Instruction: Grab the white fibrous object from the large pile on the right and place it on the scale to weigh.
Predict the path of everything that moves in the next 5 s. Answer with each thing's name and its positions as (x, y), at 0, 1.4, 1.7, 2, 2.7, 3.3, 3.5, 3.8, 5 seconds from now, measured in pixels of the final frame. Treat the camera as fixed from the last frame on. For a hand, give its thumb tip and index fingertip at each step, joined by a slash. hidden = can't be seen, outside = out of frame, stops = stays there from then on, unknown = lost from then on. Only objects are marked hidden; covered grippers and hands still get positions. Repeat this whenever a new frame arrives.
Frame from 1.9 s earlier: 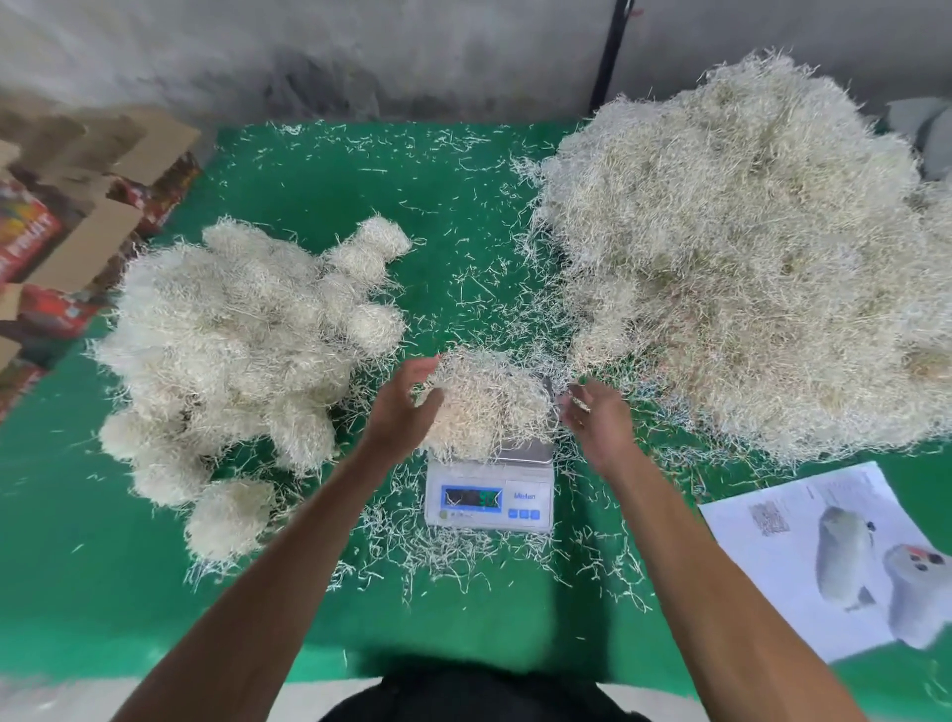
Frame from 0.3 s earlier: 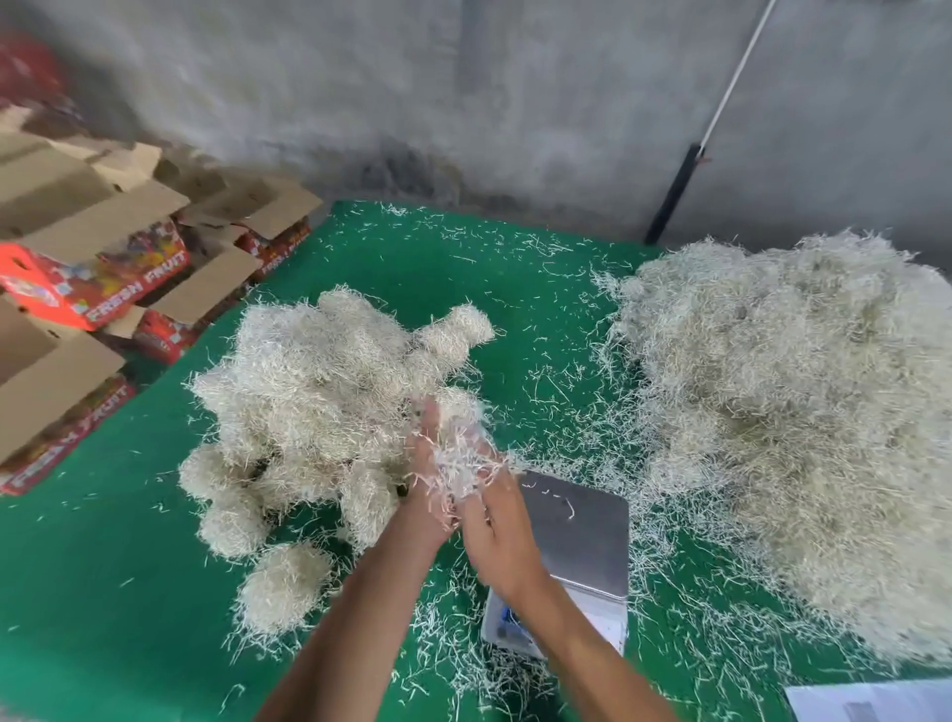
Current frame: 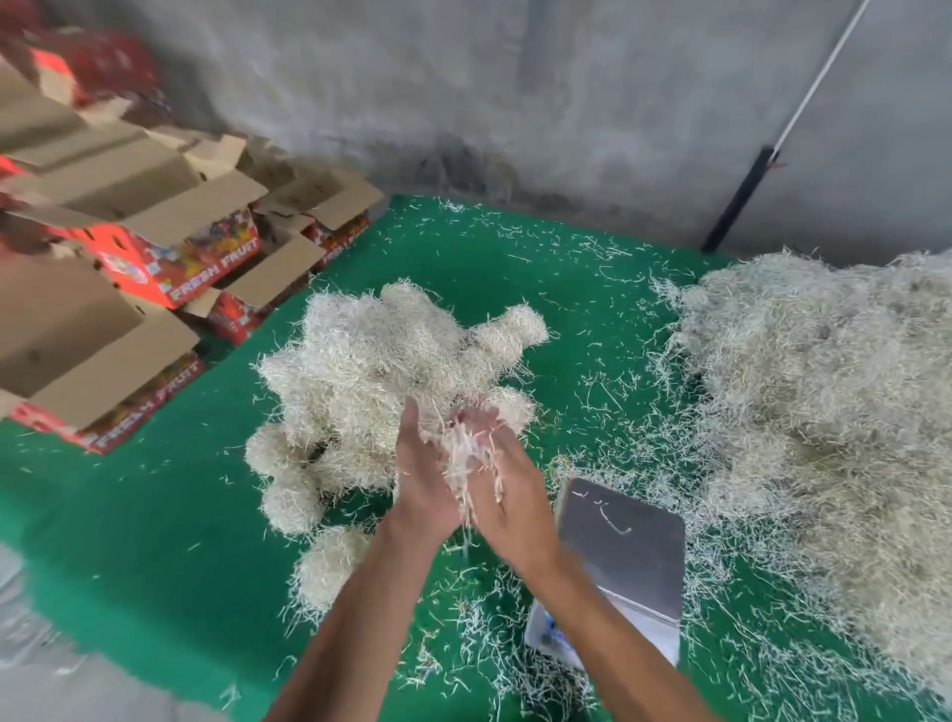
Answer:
white fibrous clump: (461, 454) (447, 393) stops
white fibrous clump: hidden hidden hidden (762, 428) (641, 398) (609, 398) (623, 422) (656, 431) (618, 546)
left hand: (413, 400)/(509, 380) (699, 443)/(701, 453) (780, 406)/(761, 411) (786, 374)/(770, 389) (631, 378)/(621, 382) (582, 367)/(592, 386) (597, 436)/(598, 420) (624, 418)/(625, 431) (579, 486)/(573, 496)
right hand: (467, 451)/(457, 417) (732, 476)/(750, 468) (813, 396)/(851, 366) (784, 401)/(780, 387) (675, 358)/(695, 385) (643, 401)/(634, 454) (656, 403)/(603, 409) (640, 437)/(684, 400) (677, 502)/(707, 495)

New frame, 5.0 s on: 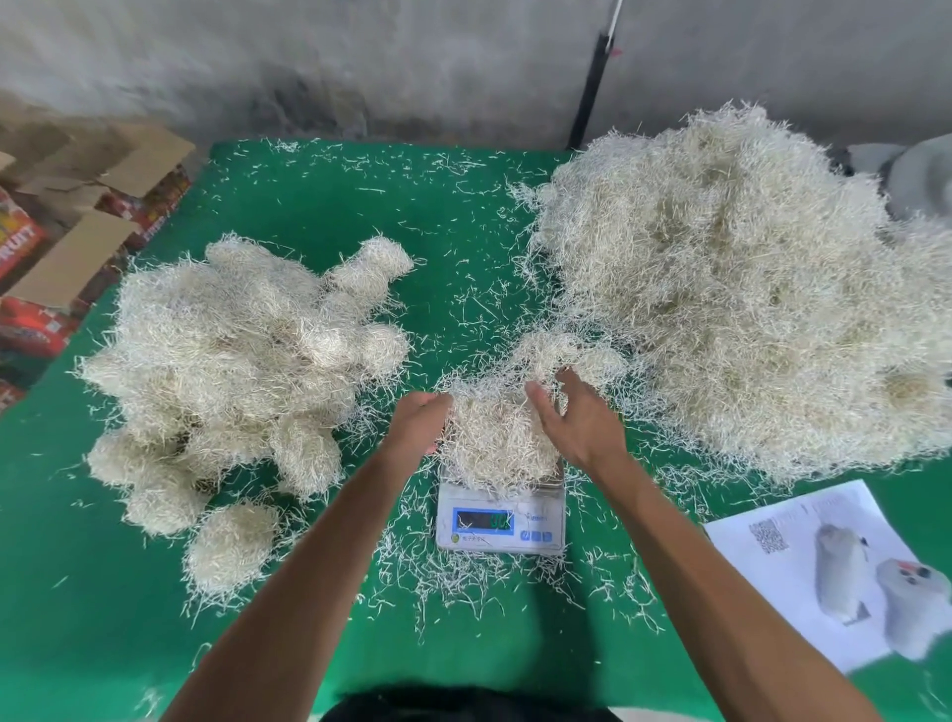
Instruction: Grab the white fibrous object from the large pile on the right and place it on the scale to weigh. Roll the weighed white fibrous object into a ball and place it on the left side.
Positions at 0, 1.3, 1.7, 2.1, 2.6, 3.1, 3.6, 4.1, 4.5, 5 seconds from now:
white fibrous clump: (495, 436) (521, 396) (523, 366) (509, 361) (409, 409) (424, 400) (443, 400) (535, 375) (547, 364) (508, 416)
left hand: (450, 395)/(446, 405) (521, 417)/(484, 367) (504, 397)/(472, 353) (459, 393)/(438, 355) (402, 412)/(366, 389) (426, 389)/(379, 387) (440, 392)/(397, 389) (521, 368)/(525, 371) (502, 405)/(488, 390) (450, 422)/(451, 425)
right hand: (529, 381)/(563, 369) (529, 370)/(543, 366) (563, 306)/(581, 299) (621, 286)/(628, 294) (676, 295)/(670, 303) (650, 350)/(636, 377) (739, 208)/(709, 228) (613, 326)/(598, 351) (546, 355)/(586, 325) (561, 356)/(558, 353)

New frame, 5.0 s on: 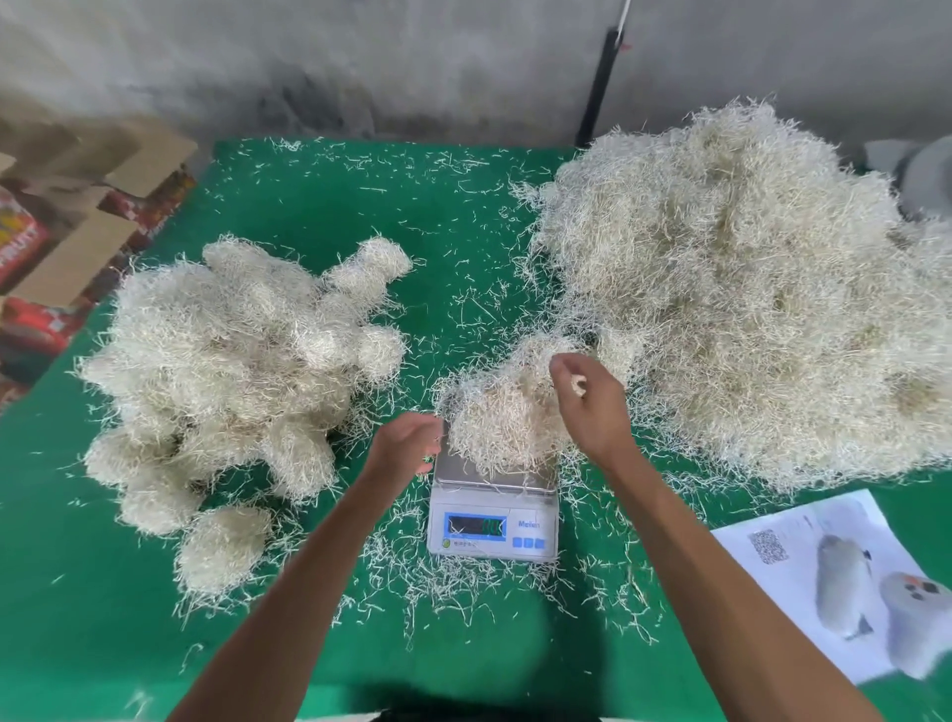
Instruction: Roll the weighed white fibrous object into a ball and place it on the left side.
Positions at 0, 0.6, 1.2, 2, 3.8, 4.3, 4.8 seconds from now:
white fibrous clump: (501, 421) (501, 421) (490, 420) (448, 382) (412, 354) (439, 376) (472, 402)
left hand: (441, 427)/(442, 431) (436, 427)/(435, 427) (501, 435)/(461, 381) (421, 360)/(424, 368) unknown
right hand: (553, 363)/(551, 359) (549, 375)/(559, 363) (503, 383)/(526, 375) (540, 320)/(545, 322) (442, 386)/(470, 389) (574, 284)/(589, 274) (473, 374)/(483, 366)

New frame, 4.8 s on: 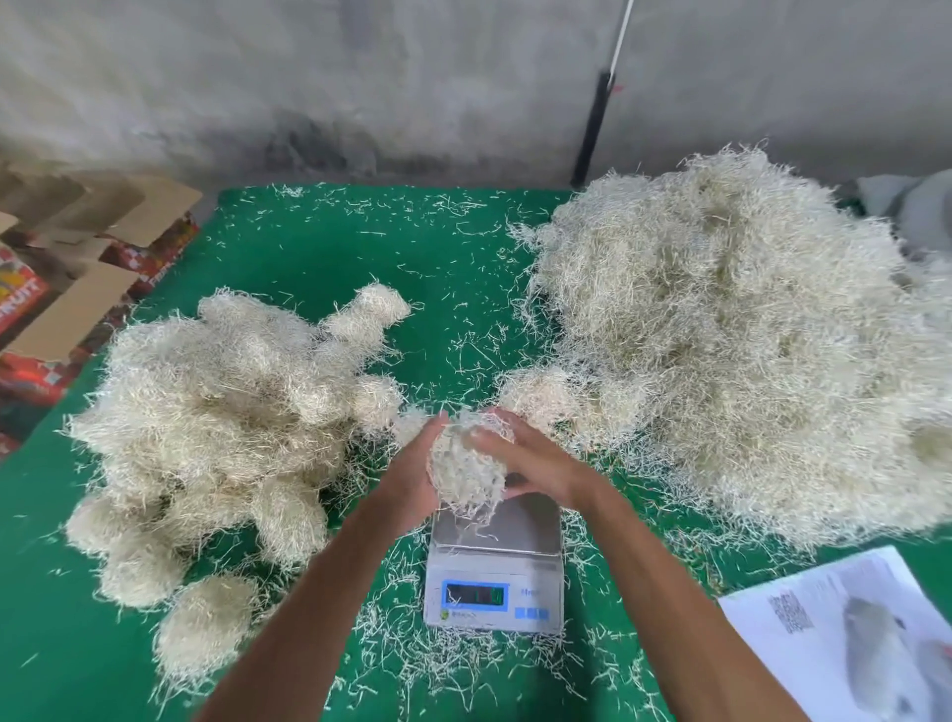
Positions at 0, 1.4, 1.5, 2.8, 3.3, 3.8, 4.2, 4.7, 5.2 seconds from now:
white fibrous clump: (469, 464) (483, 493) (483, 493) (351, 456) (339, 433) (363, 459) (402, 468) (393, 450) (338, 432)
left hand: (460, 448)/(446, 436) (411, 482)/(422, 503) (414, 478)/(425, 499) (347, 444)/(381, 461) (334, 440)/(382, 439) (329, 419)/(354, 428) (373, 427)/(395, 428) (377, 453)/(418, 450) (316, 436)/(362, 443)
right hand: (468, 440)/(480, 424) (501, 469)/(543, 428) (501, 467)/(543, 427) (341, 471)/(337, 452) (352, 405)/(347, 394) (399, 410)/(383, 425) (393, 441)/(406, 419) (381, 428)/(384, 408) (309, 429)/(330, 407)

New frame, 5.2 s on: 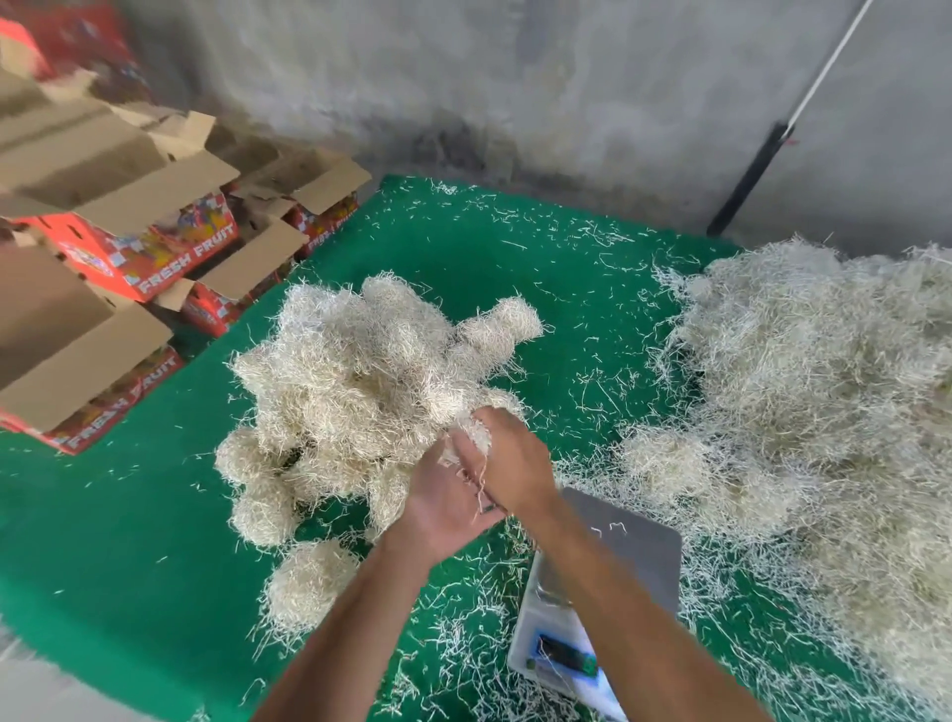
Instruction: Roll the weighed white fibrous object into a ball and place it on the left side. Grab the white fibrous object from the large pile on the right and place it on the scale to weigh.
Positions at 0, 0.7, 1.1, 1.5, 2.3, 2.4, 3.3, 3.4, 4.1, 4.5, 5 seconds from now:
white fibrous clump: (470, 442) (402, 384) stops
white fibrous clump: (665, 464) (654, 459) (680, 478) (630, 446) (587, 449) (546, 465) (450, 438) (462, 424) (494, 455) (629, 423) (584, 511)
left hand: (458, 444)/(497, 462) (612, 459)/(615, 456) (692, 442)/(665, 435) (638, 450)/(619, 423) (572, 467)/(591, 479) (555, 465)/(582, 485) (402, 442)/(429, 458) (415, 436)/(439, 456) (468, 474)/(490, 485) (534, 471)/(513, 519) (596, 454)/(579, 458)
right hand: (454, 435)/(472, 416) (650, 442)/(664, 434) (713, 465)/(727, 472) (713, 438)/(688, 442) (568, 458)/(614, 407) (527, 474)/(571, 417) (509, 488)/(496, 501) (512, 490)/(481, 501) (507, 425)/(551, 406) (667, 389)/(713, 410) (640, 461)/(595, 451)

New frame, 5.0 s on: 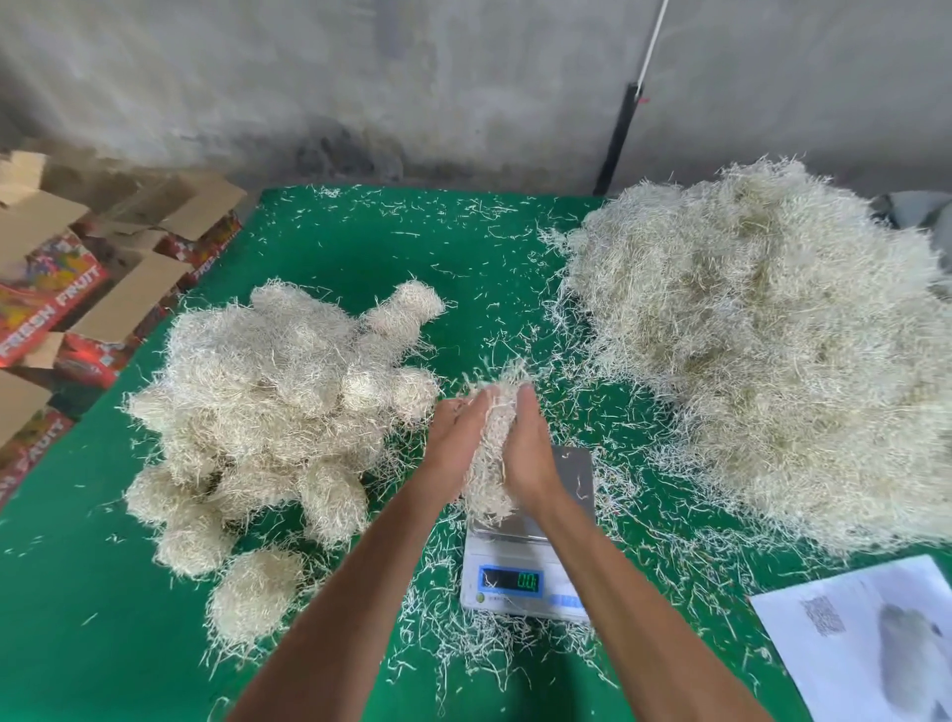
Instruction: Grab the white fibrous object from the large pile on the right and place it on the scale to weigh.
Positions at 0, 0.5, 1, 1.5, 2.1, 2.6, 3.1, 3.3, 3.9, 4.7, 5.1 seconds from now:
white fibrous clump: (492, 447) (528, 454) (532, 472) (526, 469) (526, 469) (490, 465) (491, 412) (494, 429) (389, 410) (398, 399) (403, 394)
left hand: (488, 393)/(481, 403) (487, 423)/(522, 450) (480, 459)/(482, 469) (483, 473)/(488, 480) (478, 472)/(478, 481) (499, 429)/(465, 440) (474, 381)/(455, 393) (474, 407)/(459, 393) (352, 418)/(365, 429) unknown
right hand: (518, 385)/(490, 391) (520, 469)/(547, 422) (583, 441)/(583, 428) (566, 454)/(579, 442) (568, 452)/(589, 446) (532, 419)/(524, 423) (559, 365)/(565, 407) (529, 373)/(536, 405) (624, 378)/(616, 409) (541, 431)/(540, 430) (611, 365)/(607, 369)

